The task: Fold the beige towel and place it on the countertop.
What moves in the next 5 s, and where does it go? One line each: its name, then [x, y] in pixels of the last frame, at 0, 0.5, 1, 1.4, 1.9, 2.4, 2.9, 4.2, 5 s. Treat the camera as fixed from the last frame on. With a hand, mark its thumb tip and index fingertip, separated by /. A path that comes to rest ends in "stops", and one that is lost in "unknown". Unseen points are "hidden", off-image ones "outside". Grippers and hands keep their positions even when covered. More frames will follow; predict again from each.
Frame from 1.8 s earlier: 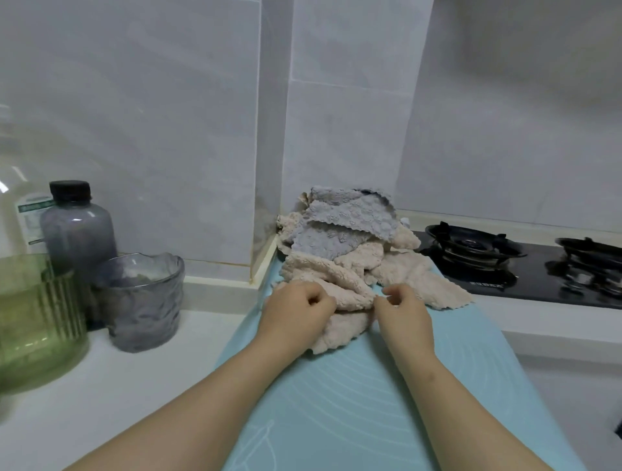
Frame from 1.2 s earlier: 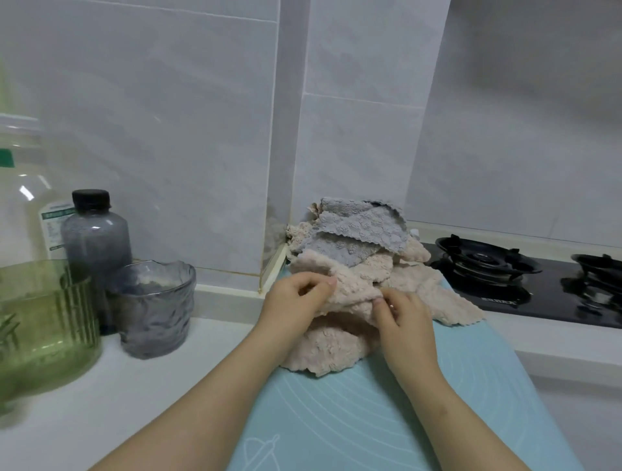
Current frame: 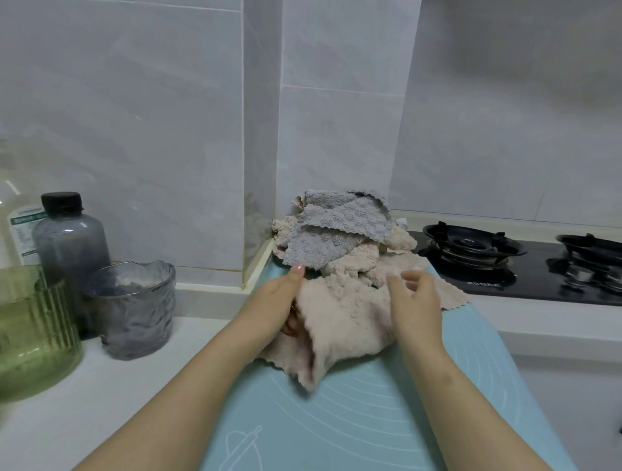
beige towel: [335, 325] [331, 340] [337, 355] [332, 352] [331, 332] [340, 333] [342, 318] [343, 343] [356, 343]
left hand: [305, 264]/[314, 299] [297, 296]/[293, 286] [316, 314]/[305, 313] [319, 288]/[312, 294] [292, 295]/[281, 278] [295, 304]/[298, 282] [263, 244]/[269, 236] [315, 331]/[309, 326] [285, 362]/[285, 354]
right hand: [388, 273]/[400, 270] [369, 298]/[369, 308] [340, 322]/[362, 310] [366, 299]/[369, 303] [391, 288]/[387, 281] [396, 278]/[401, 288] [441, 272]/[428, 263] [363, 328]/[365, 341] [402, 409]/[389, 408]

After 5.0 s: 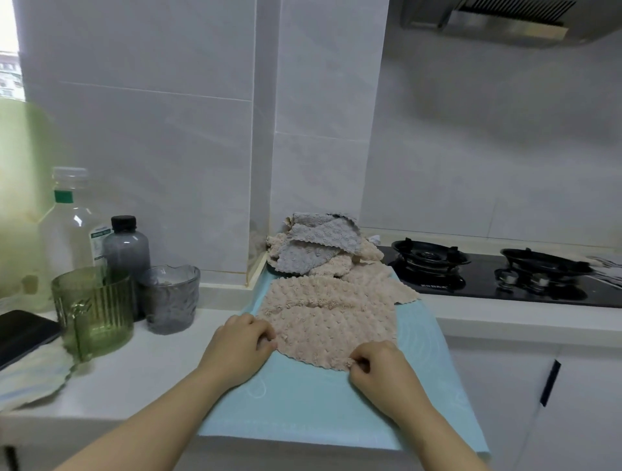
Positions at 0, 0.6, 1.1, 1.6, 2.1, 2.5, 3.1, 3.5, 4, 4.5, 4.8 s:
beige towel: [328, 319] [328, 321] [336, 344] [336, 385] [331, 348] [327, 354] [327, 333] [333, 334] [333, 328] [341, 326] [342, 323]
left hand: [279, 333]/[279, 330] [268, 343]/[273, 340] [276, 353]/[281, 346] [236, 385]/[248, 377] [259, 299]/[263, 297] [262, 314]/[268, 312] [266, 290]/[273, 289] [272, 283]/[283, 283] [275, 290]/[281, 286] [331, 330]/[334, 307] [331, 324]/[341, 309]
right hand: [356, 358]/[349, 360] [379, 354]/[367, 343] [420, 381]/[404, 378] [433, 403]/[437, 411] [401, 322]/[403, 332] [392, 334]/[390, 331] [389, 307]/[372, 304] [380, 314]/[391, 307] [397, 302]/[397, 279] [391, 317]/[398, 300] [388, 296]/[395, 279]

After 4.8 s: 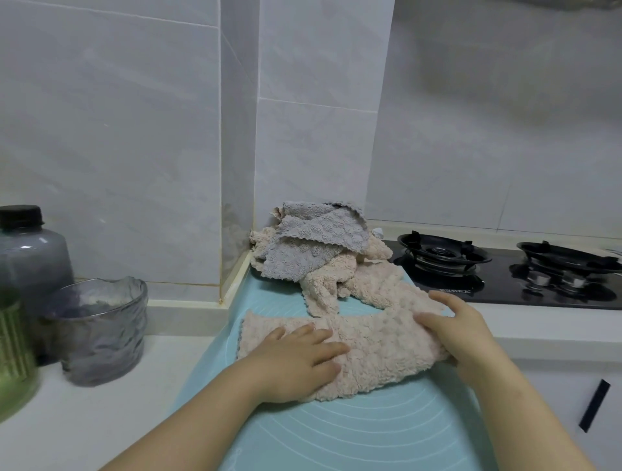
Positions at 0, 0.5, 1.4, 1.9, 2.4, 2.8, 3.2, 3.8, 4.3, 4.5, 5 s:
beige towel: [352, 352] [304, 352] [293, 352] [300, 356] [298, 354] [296, 347] [299, 353] [589, 343] outside outside outside
left hand: [339, 357]/[351, 332] [293, 317]/[296, 286] [257, 358]/[258, 334] [288, 332]/[286, 308] [275, 324]/[276, 311] [279, 333]/[246, 300] [283, 341]/[234, 316] [548, 310]/[555, 304] outside outside outside
right hand: [414, 313]/[420, 288] [366, 292]/[356, 283] [326, 363]/[332, 363] [308, 337]/[313, 312] [311, 331]/[327, 344] [313, 330]/[328, 309] [316, 339]/[329, 347] outside/[612, 318] outside outside outside

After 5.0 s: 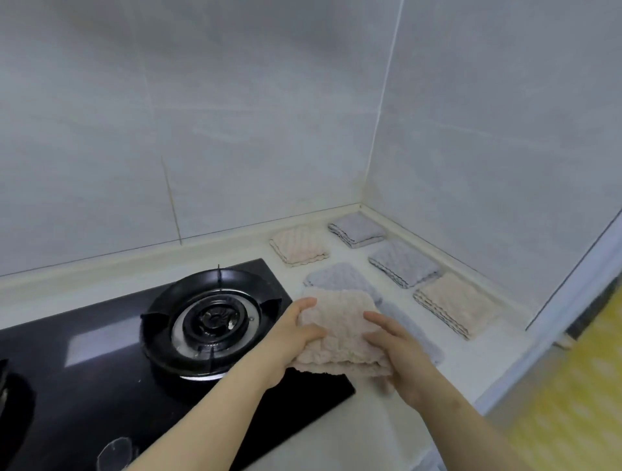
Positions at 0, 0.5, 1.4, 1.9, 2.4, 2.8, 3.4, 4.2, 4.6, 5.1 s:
beige towel: [340, 330] [371, 246] [358, 221] stops
left hand: [329, 327]/[322, 297] [354, 238]/[352, 234] [347, 221]/[342, 216] [347, 226]/[337, 223] [346, 235]/[347, 232] [265, 342]/[271, 332] unknown
right hand: [364, 335]/[358, 315] [391, 247]/[387, 239] [371, 220]/[368, 211] [363, 221]/[355, 214] [360, 235]/[352, 226] [292, 333]/[277, 326] unknown

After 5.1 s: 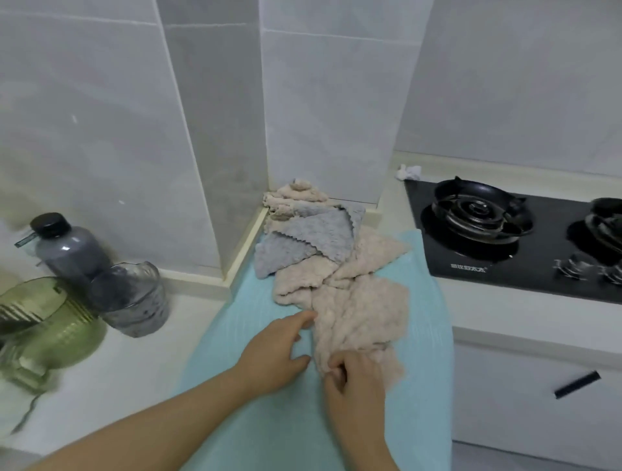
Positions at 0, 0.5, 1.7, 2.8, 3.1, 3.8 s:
beige towel: [360, 320] [347, 336] [308, 328] [332, 360] [328, 354] [328, 353]
left hand: [312, 348]/[319, 305] [307, 348]/[305, 347] [278, 307]/[287, 301] [312, 333]/[301, 305] [290, 318]/[287, 297] [308, 306]/[312, 309]
right hand: [332, 375]/[326, 376] [320, 370]/[325, 347] [302, 379]/[321, 356] [366, 353]/[380, 333] [377, 378]/[380, 349] [369, 324]/[354, 301]

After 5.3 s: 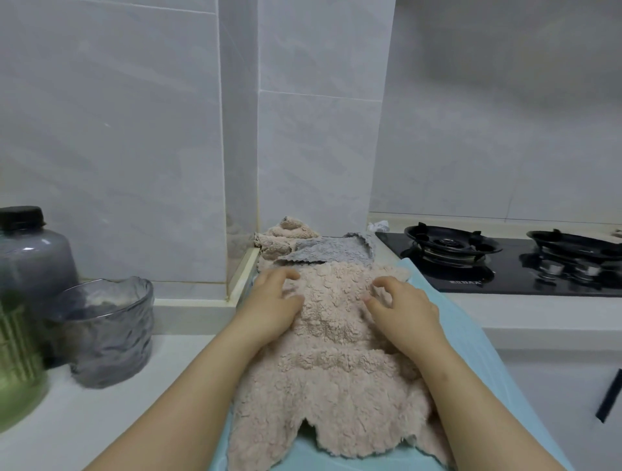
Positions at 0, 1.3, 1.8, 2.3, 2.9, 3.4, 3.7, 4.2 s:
beige towel: [335, 359] [337, 352] [339, 359] [349, 427] hidden outside outside [329, 446]
left hand: [301, 290]/[301, 270] [262, 404]/[257, 403] [226, 408]/[254, 388] [198, 442]/[214, 424] outside outside [187, 374]/[188, 386] [214, 367]/[223, 375]
right hand: [368, 289]/[370, 279] [430, 419]/[423, 396] [475, 432]/[449, 433] outside unknown

